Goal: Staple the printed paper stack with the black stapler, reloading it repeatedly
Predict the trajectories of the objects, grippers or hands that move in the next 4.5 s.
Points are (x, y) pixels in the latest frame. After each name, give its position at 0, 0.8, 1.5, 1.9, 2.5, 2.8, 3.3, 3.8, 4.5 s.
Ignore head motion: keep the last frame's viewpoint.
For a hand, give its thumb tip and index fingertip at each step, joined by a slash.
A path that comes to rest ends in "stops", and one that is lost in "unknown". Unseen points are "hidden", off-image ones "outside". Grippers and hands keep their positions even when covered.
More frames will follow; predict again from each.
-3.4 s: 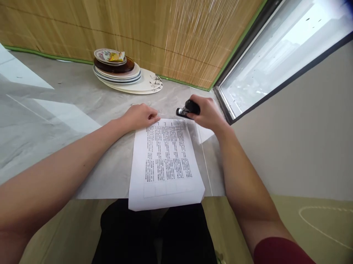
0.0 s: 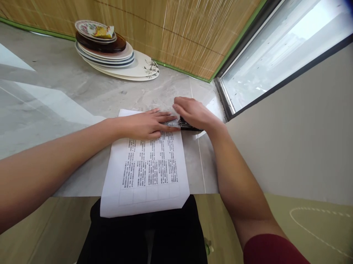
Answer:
black stapler: (190, 125) (192, 110) (146, 135) (150, 130) (153, 136) (153, 133) (154, 130) (157, 140) (159, 151)
left hand: (161, 135)/(179, 133) (159, 132)/(174, 125) (123, 74)/(125, 83) (132, 91)/(133, 92) (141, 96)/(146, 96) (140, 96)/(145, 95) (109, 82)/(124, 88) (86, 140)/(99, 128) (99, 164)/(126, 161)
right hand: (173, 106)/(178, 114) (188, 116)/(191, 110) (146, 144)/(149, 139) (145, 135)/(150, 129) (162, 151)/(162, 137) (151, 144)/(154, 136) (163, 148)/(144, 132) (163, 150)/(155, 139) (138, 218)/(112, 229)

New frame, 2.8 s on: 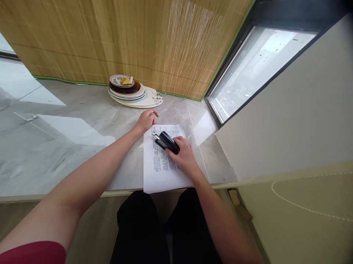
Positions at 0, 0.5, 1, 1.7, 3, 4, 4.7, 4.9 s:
black stapler: (168, 143) (171, 140) (172, 147) (174, 154) (174, 154) (174, 154) (171, 150) (170, 150)
small strip of staples: hidden hidden (132, 161) hidden hidden (188, 122) stops
left hand: (155, 118)/(158, 117) (141, 114)/(149, 116) (129, 150)/(136, 142) (146, 160)/(158, 160) (124, 136)/(127, 132) (131, 138)/(137, 135) (138, 139)/(142, 138) (149, 140)/(150, 140)
right hand: (167, 150)/(169, 145) (178, 151)/(164, 142) (176, 154)/(171, 147) (171, 190)/(162, 191) (184, 122)/(186, 120) (190, 119)/(193, 121) (170, 159)/(169, 143) (170, 161)/(167, 144)

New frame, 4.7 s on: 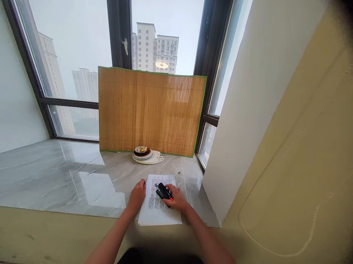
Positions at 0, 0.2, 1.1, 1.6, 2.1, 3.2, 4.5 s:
left hand: (144, 184)/(147, 184) (151, 184)/(152, 185) (153, 187)/(153, 190) (153, 188)/(153, 187) (152, 186)/(152, 186) (152, 185)/(151, 188) (153, 190)/(157, 190)

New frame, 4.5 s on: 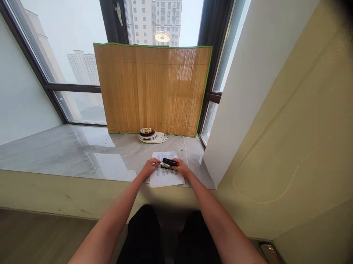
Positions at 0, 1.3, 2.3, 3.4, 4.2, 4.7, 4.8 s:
black stapler: (169, 164) (170, 163) (170, 164) (178, 165) (153, 167) (167, 168) (170, 168)
printed paper stack: (166, 169) (166, 169) (166, 169) (173, 169) (149, 173) (163, 174) (167, 174)
left hand: (159, 163)/(162, 163) (160, 162)/(160, 162) (158, 163)/(159, 162) (136, 163)/(136, 160) (132, 165)/(132, 161) stops
right hand: (172, 168)/(169, 162) (173, 167)/(170, 161) (174, 166)/(171, 161) (183, 156)/(182, 156) (148, 156)/(148, 152) (162, 158)/(159, 157) (166, 158)/(163, 156)

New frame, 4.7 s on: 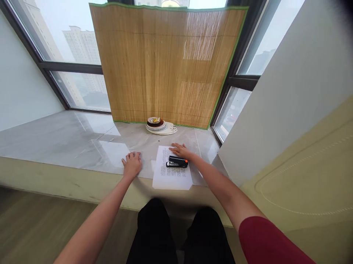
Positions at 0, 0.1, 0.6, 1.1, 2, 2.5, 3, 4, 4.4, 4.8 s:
black stapler: (177, 162) (181, 163) (181, 163) (205, 157) (203, 156) (203, 156) (183, 157) stops
left hand: (138, 158)/(139, 154) (138, 158)/(139, 154) (140, 158)/(138, 154) (140, 158)/(139, 154) (138, 161)/(141, 165) (137, 161)/(140, 164) (138, 162)/(140, 165) (141, 161)/(141, 164) (163, 157)/(164, 154) (168, 161)/(166, 156)
right hand: (172, 152)/(168, 150) (176, 152)/(173, 149) (183, 166)/(180, 158) (209, 159)/(206, 151) (206, 159)/(204, 151) (207, 160)/(204, 152) (187, 160)/(184, 152) (190, 162)/(192, 163) (186, 162)/(189, 155) (181, 159)/(180, 154)

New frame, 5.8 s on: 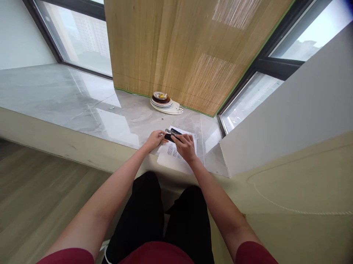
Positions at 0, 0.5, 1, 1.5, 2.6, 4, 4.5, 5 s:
black stapler: (174, 136) (182, 140) (184, 140) stops
left hand: (168, 135)/(167, 135) (172, 140)/(168, 145) (171, 146)/(165, 151) (171, 146)/(167, 148) (167, 139)/(167, 140) (161, 135)/(165, 136) (168, 138)/(171, 132) (171, 140)/(173, 134)
right hand: (176, 140)/(170, 138) (179, 140)/(182, 135) (171, 144)/(164, 146) (173, 139)/(167, 140) (204, 138)/(203, 136) (191, 140)/(190, 141) (184, 146)/(183, 138) (184, 146)/(182, 139)

